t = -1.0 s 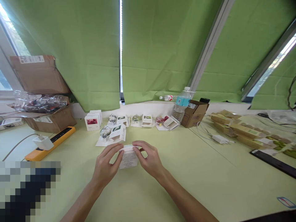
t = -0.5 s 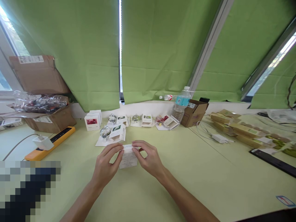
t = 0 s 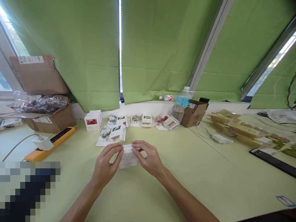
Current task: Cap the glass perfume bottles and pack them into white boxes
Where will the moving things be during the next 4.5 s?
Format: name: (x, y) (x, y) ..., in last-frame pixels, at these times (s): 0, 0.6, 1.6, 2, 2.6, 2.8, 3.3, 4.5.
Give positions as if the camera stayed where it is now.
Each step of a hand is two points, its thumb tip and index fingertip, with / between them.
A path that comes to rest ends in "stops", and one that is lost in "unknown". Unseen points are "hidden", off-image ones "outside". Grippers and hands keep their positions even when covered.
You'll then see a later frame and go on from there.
left hand: (121, 153)/(125, 151) (121, 148)/(123, 149) (122, 147)/(127, 146) (123, 147)/(128, 146) (120, 145)/(126, 147) (120, 146)/(127, 147) (125, 150)/(127, 142) (125, 156)/(126, 147)
right hand: (135, 150)/(131, 147) (136, 146)/(133, 146) (136, 145)/(131, 147) (135, 146)/(131, 146) (137, 144)/(134, 150) (137, 144)/(134, 151) (133, 148)/(129, 146) (133, 156)/(131, 150)

